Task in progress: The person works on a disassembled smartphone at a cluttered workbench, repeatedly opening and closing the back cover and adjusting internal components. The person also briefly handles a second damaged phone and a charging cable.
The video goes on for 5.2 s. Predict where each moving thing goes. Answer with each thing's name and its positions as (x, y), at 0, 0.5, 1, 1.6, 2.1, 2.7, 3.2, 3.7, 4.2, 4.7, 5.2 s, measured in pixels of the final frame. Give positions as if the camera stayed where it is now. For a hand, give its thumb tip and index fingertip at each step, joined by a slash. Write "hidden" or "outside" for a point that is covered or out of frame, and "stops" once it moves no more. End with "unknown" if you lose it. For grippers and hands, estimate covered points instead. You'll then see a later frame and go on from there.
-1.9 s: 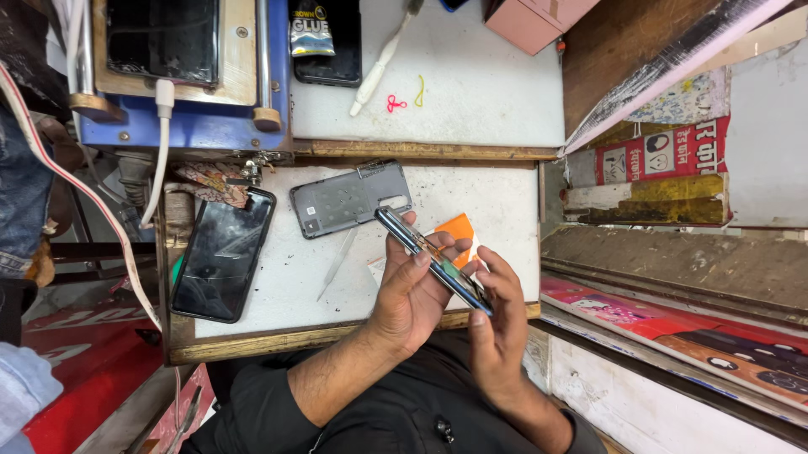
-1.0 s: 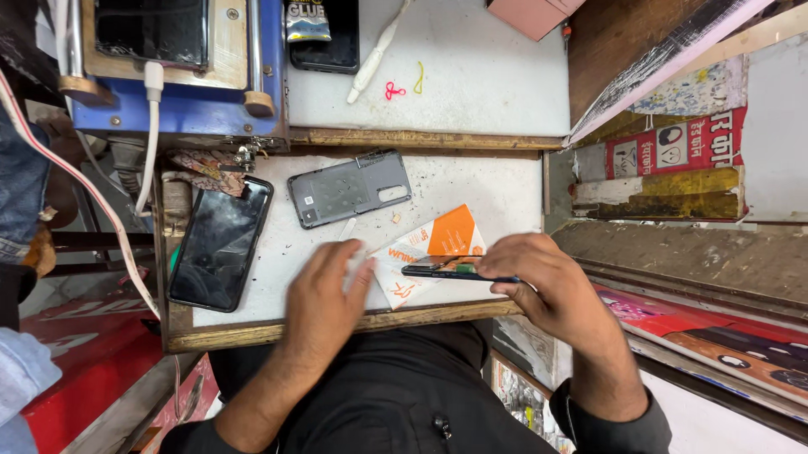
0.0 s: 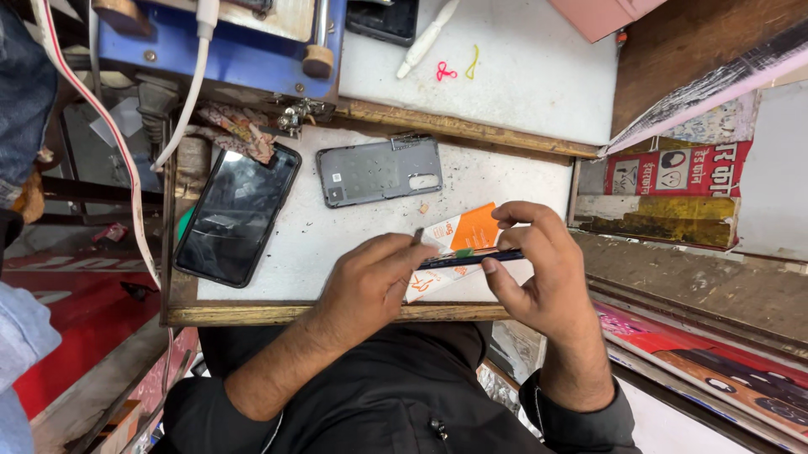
disassembled blue smartphone: (465, 260) (477, 257) (477, 254) (485, 258) (482, 259) (497, 255) stops
metal tweezers: (415, 238) (389, 266) (360, 256) (336, 249) stops
small razor blade: hidden hidden hidden hidden (297, 111) (456, 258) (463, 260) hidden hidden hidden hidden
left hand: (412, 264)/(430, 238) (411, 269)/(396, 256) (410, 264)/(398, 252) (267, 117)/(247, 96) (280, 112)/(274, 103) (453, 278)/(458, 266) (461, 280)/(471, 265) (450, 276)/(457, 271) (450, 279)/(454, 266) (452, 277)/(455, 264) (459, 275)/(456, 269)
right hand: (486, 259)/(504, 243) (501, 248)/(520, 238) (503, 241)/(524, 237) (515, 244)/(531, 239) (507, 245)/(525, 240) stops

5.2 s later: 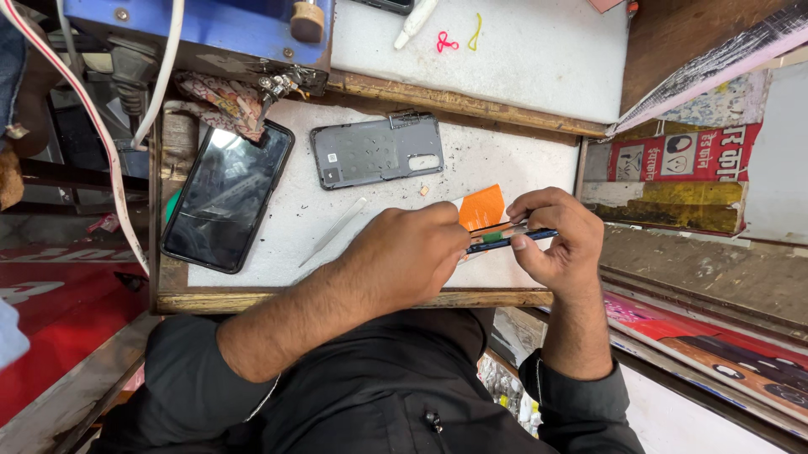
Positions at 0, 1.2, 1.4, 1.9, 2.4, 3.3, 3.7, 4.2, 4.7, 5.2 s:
left hand: (459, 255)/(457, 250) (456, 257)/(458, 244) (459, 255)/(455, 254) (457, 260)/(460, 252) (454, 258)/(456, 245) (452, 275)/(450, 268) (425, 262)/(430, 245) (442, 248)/(455, 222) (456, 261)/(464, 246) (460, 266)/(464, 254)

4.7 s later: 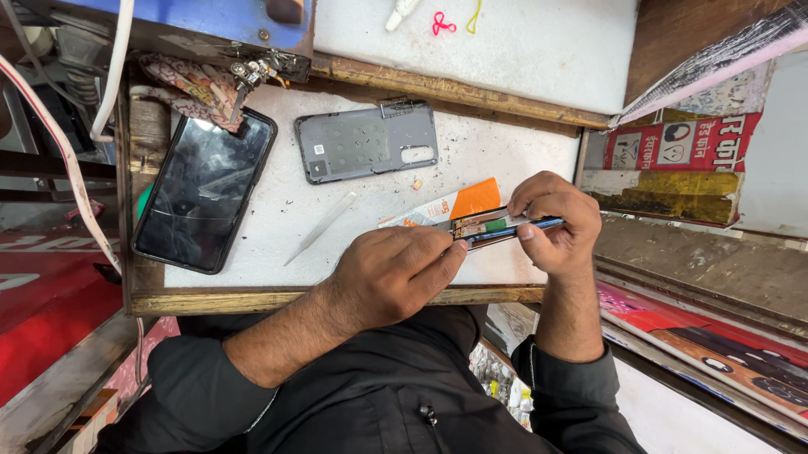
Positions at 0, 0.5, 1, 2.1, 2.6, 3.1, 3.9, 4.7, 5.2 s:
disassembled blue smartphone: (492, 228) (493, 229) (500, 229) (488, 237) (484, 237) (490, 237) (489, 236) (489, 238) (461, 237)
cracked phone with shiny curved edges: hidden hidden hidden hidden hidden outside (239, 151) (234, 162) (234, 162)
white charging cable: (116, 66) (116, 66) (116, 66) (116, 66) hidden hidden (109, 231) (114, 248) (114, 248)
left hand: (449, 258)/(458, 243) (453, 263)/(458, 252) (460, 263)/(449, 261) (461, 254)/(454, 244) outside outside (247, 213)/(226, 177) (436, 296)/(435, 284) (450, 250)/(442, 219)
right hand: (518, 222)/(529, 216) (518, 217)/(531, 215) (505, 221)/(523, 220) (508, 234)/(525, 227) (519, 232)/(531, 229) (523, 234)/(536, 232) (528, 232)/(536, 231) (529, 235)/(538, 233) (505, 249)/(505, 247)

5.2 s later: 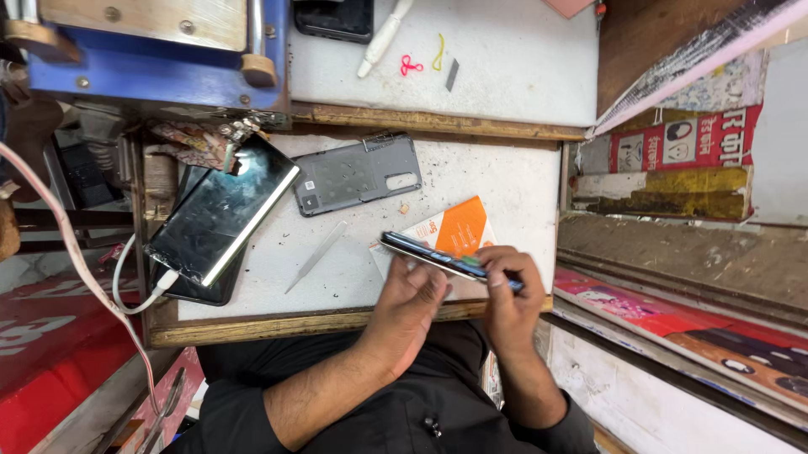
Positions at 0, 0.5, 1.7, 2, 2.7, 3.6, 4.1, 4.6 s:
disassembled blue smartphone: (449, 261) (403, 246) (408, 249) (408, 248) (415, 248) (432, 249) (439, 261) (423, 265)
left hand: (437, 274)/(431, 244) (427, 282)/(397, 218) (448, 286)/(372, 211) (445, 288)/(370, 209) (447, 293)/(376, 212) (429, 283)/(392, 203) (444, 302)/(432, 203) (390, 249)/(462, 260)
right hand: (492, 270)/(493, 268) (446, 294)/(441, 257) (441, 274)/(441, 251) (438, 271)/(440, 249) (450, 254)/(444, 231) (483, 252)/(462, 223) (454, 221)/(440, 180) (469, 208)/(452, 204)

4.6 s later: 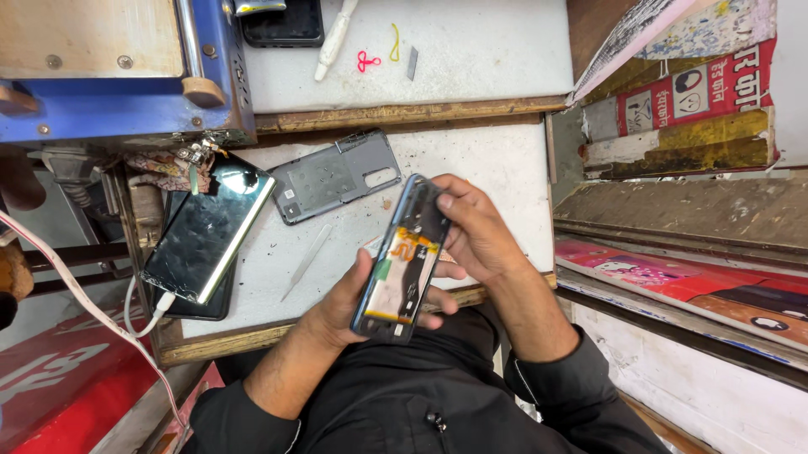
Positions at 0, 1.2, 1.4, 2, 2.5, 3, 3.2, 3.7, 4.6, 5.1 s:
disassembled blue smartphone: (403, 260) (457, 220) (459, 219) (456, 229) (455, 233) (459, 238) (455, 241) (447, 243) (442, 245) (454, 243)
dark blue phone midframe: hidden hidden hidden (440, 227) (435, 224) (459, 238) (455, 241) (447, 243) (437, 244) (447, 250)
left hand: (361, 250)/(443, 250) (448, 288)/(455, 236) (439, 280)/(448, 230) (434, 272)/(419, 210) (425, 269)/(418, 215) (415, 270)/(404, 234) (412, 259)/(408, 245) (403, 270)/(404, 239) (405, 264)/(398, 243) (403, 265)/(408, 234)
right hand: (443, 196)/(428, 193) (520, 182)/(484, 168) (513, 184)/(485, 170) (512, 182)/(476, 165) (518, 183)/(476, 170) (525, 182)/(488, 166) (521, 185)/(480, 169) (509, 193)/(465, 182) (499, 198)/(458, 190) (515, 189)/(470, 164)

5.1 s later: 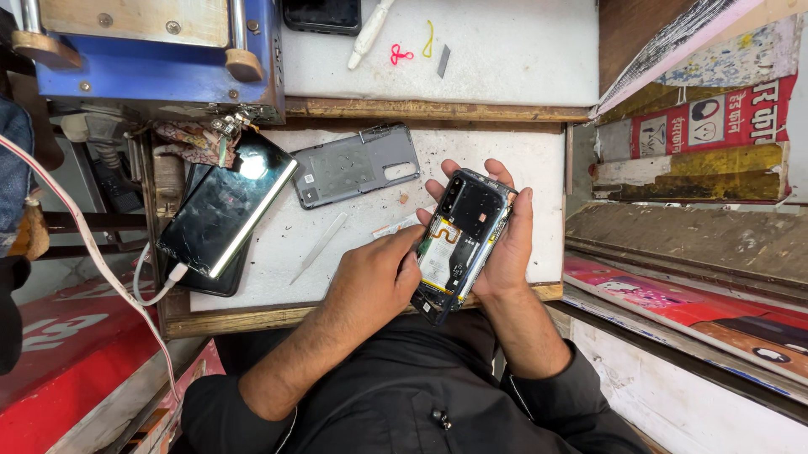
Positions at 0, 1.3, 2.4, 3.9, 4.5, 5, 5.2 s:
disassembled blue smartphone: (465, 240) (467, 252) (456, 251) (443, 246) (437, 237) (430, 239) (428, 238)
dark blue phone midframe: (457, 246) (423, 255) (423, 256) (401, 256) (440, 254) (448, 250) (447, 247)
left hand: (412, 257)/(420, 227) (418, 246)/(419, 218) (419, 250)/(427, 211) (407, 236)/(412, 215) (413, 234)/(418, 206) (412, 240)/(416, 210) (413, 236)/(413, 216)
right hand: (531, 191)/(488, 163) (535, 200)/(488, 176) (454, 244)/(470, 185) (438, 242)/(492, 174) (431, 234)/(435, 202) (432, 225)/(434, 203) (430, 224)/(433, 205)

